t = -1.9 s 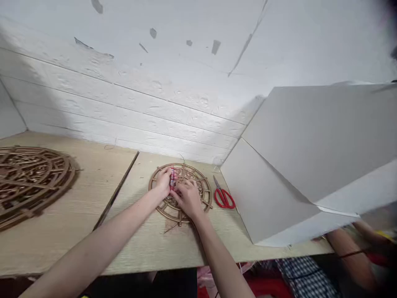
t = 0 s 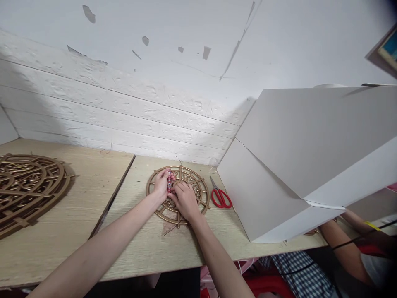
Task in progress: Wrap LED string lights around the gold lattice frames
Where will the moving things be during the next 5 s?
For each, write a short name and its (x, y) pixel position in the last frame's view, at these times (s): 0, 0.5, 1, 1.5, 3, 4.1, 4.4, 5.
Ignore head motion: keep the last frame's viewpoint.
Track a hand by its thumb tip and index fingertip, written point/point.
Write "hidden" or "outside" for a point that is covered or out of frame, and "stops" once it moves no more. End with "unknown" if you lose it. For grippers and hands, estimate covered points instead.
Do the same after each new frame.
small red-pink tube: (171, 182) (171, 182) (171, 183) (171, 183) (171, 184) (170, 182) (174, 185) (175, 175)
thin gold string: (180, 163) (180, 163) (180, 163) (180, 163) (180, 163) (180, 163) (180, 163) (181, 175)
left hand: (172, 170)/(171, 171) (170, 171)/(170, 171) (172, 170)/(171, 170) (172, 171)/(172, 170) (172, 172)/(172, 170) (172, 172)/(172, 171) (178, 173)/(179, 171) (183, 176)/(183, 169)
right hand: (167, 194)/(171, 193) (169, 194)/(171, 193) (169, 196)/(172, 195) (168, 196)/(172, 195) (169, 196)/(171, 195) (193, 177)/(191, 181) (182, 188)/(177, 181) (191, 191)/(182, 193)

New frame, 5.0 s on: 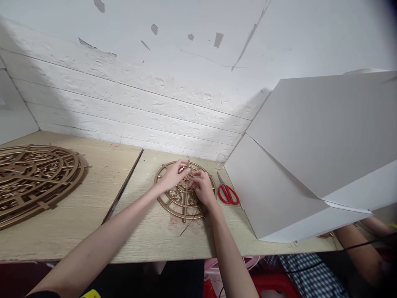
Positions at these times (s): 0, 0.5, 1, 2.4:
small red-pink tube: (182, 169) (184, 179) (186, 176) hidden
thin gold string: (189, 169) (188, 177) (189, 180) (193, 182)
left hand: (190, 171)/(190, 164) (184, 183)/(185, 182) (189, 185)/(191, 186) (189, 192)/(192, 195)
right hand: (198, 185)/(189, 187) (190, 183)/(194, 187) (191, 185)/(189, 188) (201, 182)/(195, 181)

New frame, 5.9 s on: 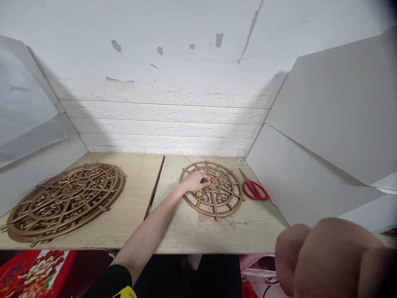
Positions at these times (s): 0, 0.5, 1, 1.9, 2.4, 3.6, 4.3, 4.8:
small red-pink tube: (203, 180) (204, 180) (203, 178) (195, 179) (195, 176) (209, 180) (203, 174) (206, 177)
thin gold string: (205, 174) (207, 172) (207, 171) (207, 173) (209, 167) (215, 170) (210, 176) (212, 175)
left hand: (210, 184)/(209, 185) (211, 184)/(209, 186) (211, 183)/(210, 185) (212, 170)/(209, 171) (207, 164)/(202, 157) (213, 184)/(210, 184) (211, 175)/(209, 175) (213, 181)/(208, 181)

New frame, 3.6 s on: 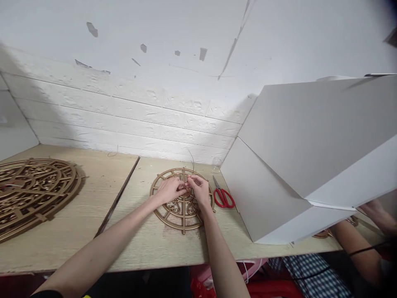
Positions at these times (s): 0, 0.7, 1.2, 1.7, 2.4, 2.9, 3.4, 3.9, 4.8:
small red-pink tube: (182, 186) (176, 180) (180, 183) (180, 185) (180, 185) (177, 182) (172, 174) (175, 176) (182, 185)
thin gold string: (189, 176) (183, 182) (185, 181) (185, 182) (186, 182) (186, 179) (192, 173) (189, 174) (199, 175)
left hand: (185, 190)/(183, 191) (184, 181)/(183, 182) (186, 188)/(181, 187) (183, 189)/(182, 189) (182, 188)/(182, 190) (182, 185)/(182, 185) (180, 173)/(182, 172) (184, 176)/(187, 177) (192, 189)/(199, 175)
right hand: (188, 178)/(188, 179) (185, 188)/(179, 185) (183, 188)/(181, 189) (184, 186)/(184, 188) (187, 184)/(186, 187) (187, 183)/(185, 183) (206, 174)/(204, 173) (192, 177)/(191, 174) (201, 174)/(202, 172)

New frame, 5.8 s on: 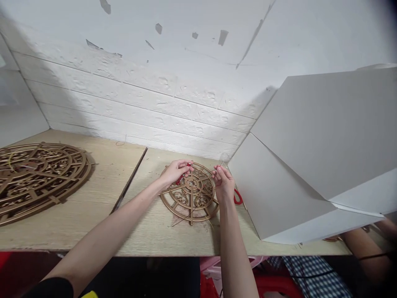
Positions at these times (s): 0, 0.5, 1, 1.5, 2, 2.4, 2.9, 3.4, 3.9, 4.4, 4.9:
small red-pink tube: (183, 172) (189, 174) (190, 175) (188, 181) (189, 181) (189, 182) (189, 184) (181, 170) (181, 169) (179, 165) (179, 164)
thin gold string: (203, 170) (198, 171) (199, 172) (199, 172) (200, 172) (199, 172) (200, 171) (199, 182) (186, 182) (194, 175) (194, 183)
left hand: (192, 167)/(194, 163) (196, 172)/(202, 170) (198, 174)/(202, 163) (199, 174)/(203, 169) (200, 174)/(203, 168) (200, 174)/(204, 169) (199, 173)/(200, 171) (182, 157)/(180, 157) (182, 157)/(180, 156) (176, 158)/(176, 157) (177, 157)/(176, 157)
right hand: (217, 167)/(218, 166) (200, 171)/(198, 171) (200, 173)/(200, 172) (201, 173)/(200, 172) (201, 173)/(201, 173) (201, 173)/(200, 173) (202, 171)/(200, 171) (200, 180)/(197, 180) (188, 183)/(185, 185) (196, 174)/(195, 173) (201, 186)/(194, 186)

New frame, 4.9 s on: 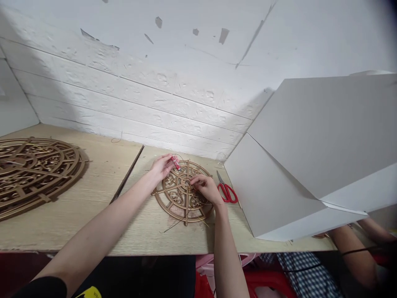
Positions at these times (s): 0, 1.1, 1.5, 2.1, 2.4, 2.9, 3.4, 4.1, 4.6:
thin gold string: (191, 182) (193, 170) (224, 167) (210, 176) (185, 184) (185, 193) (185, 186) (207, 174) (222, 171)
right hand: (198, 185)/(191, 185) (195, 173)/(195, 175) (232, 167)/(228, 168) (214, 170)/(213, 167) (188, 185)/(184, 186) (186, 194)/(184, 195) (184, 184)/(185, 184) (209, 167)/(210, 165) (231, 168)/(233, 166)

